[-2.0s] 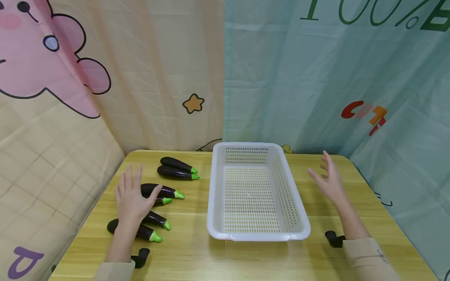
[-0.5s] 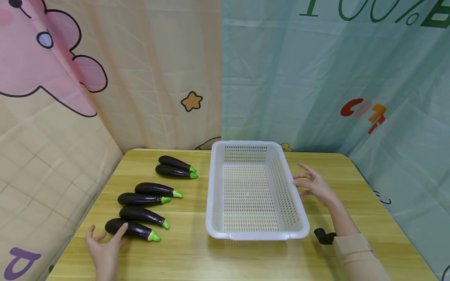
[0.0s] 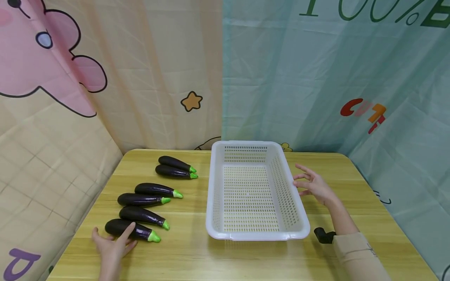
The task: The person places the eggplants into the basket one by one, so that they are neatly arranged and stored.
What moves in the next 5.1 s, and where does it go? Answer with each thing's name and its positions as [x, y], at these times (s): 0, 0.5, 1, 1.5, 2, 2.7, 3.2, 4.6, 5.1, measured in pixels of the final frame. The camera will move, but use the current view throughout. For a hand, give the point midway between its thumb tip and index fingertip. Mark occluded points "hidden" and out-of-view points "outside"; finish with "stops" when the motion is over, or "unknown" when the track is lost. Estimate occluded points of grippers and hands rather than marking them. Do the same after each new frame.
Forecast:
dark purple eggplant with green stem: [131, 229] [131, 229] [131, 230] [129, 230] [131, 213] [160, 174] [182, 155] [234, 138] [245, 145]
left hand: [110, 227] [112, 227] [114, 228] [109, 230] [114, 209] [150, 164] [177, 146] [245, 136] [256, 144]

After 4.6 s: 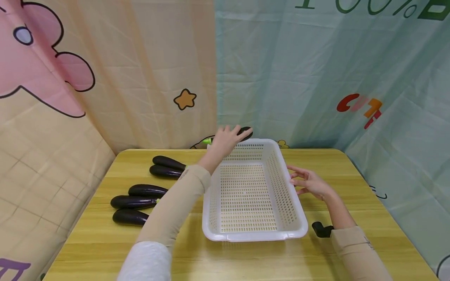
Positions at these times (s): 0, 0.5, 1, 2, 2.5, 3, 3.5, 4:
dark purple eggplant with green stem: [230, 137] [242, 143] [243, 156] [240, 163] stops
left hand: [241, 134] [252, 143] [252, 156] [249, 167] [249, 164] [248, 155] [242, 144] [229, 143]

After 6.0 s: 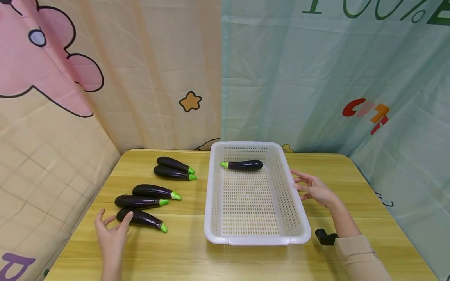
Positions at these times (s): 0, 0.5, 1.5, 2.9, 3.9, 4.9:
dark purple eggplant with green stem: [141, 218] [141, 218] [141, 218] [141, 215] [162, 175] [205, 139]
left hand: [114, 211] [119, 216] [120, 215] [122, 212] [148, 167] [200, 127]

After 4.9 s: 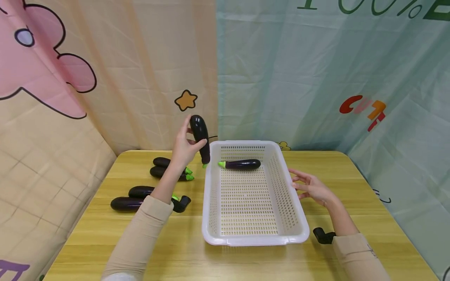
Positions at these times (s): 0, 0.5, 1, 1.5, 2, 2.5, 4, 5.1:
dark purple eggplant with green stem: [201, 139] [228, 137] [242, 144] [247, 150] [245, 163] [243, 171] stops
left hand: [196, 127] [233, 129] [253, 139] [260, 146] [256, 159] [253, 169] [255, 167] [214, 144]

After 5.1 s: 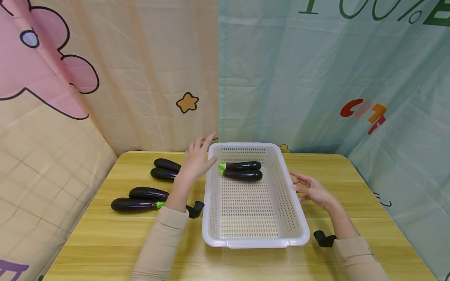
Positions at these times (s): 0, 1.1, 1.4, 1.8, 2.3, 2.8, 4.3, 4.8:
left hand: [215, 145] [131, 179] [115, 192] [109, 204] [115, 208] [116, 205] [117, 203] [114, 199]

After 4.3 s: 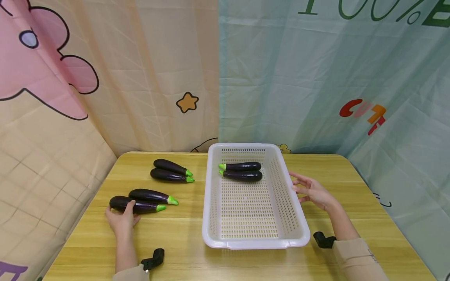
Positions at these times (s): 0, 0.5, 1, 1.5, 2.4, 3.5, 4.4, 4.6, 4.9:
dark purple eggplant with green stem: [135, 205] [132, 202] [138, 186] [154, 162] [211, 143] [245, 158] [246, 175] [246, 178] [246, 182]
left hand: [116, 204] [114, 200] [120, 181] [139, 154] [212, 137] [259, 159] [259, 174] [258, 179] [258, 183]

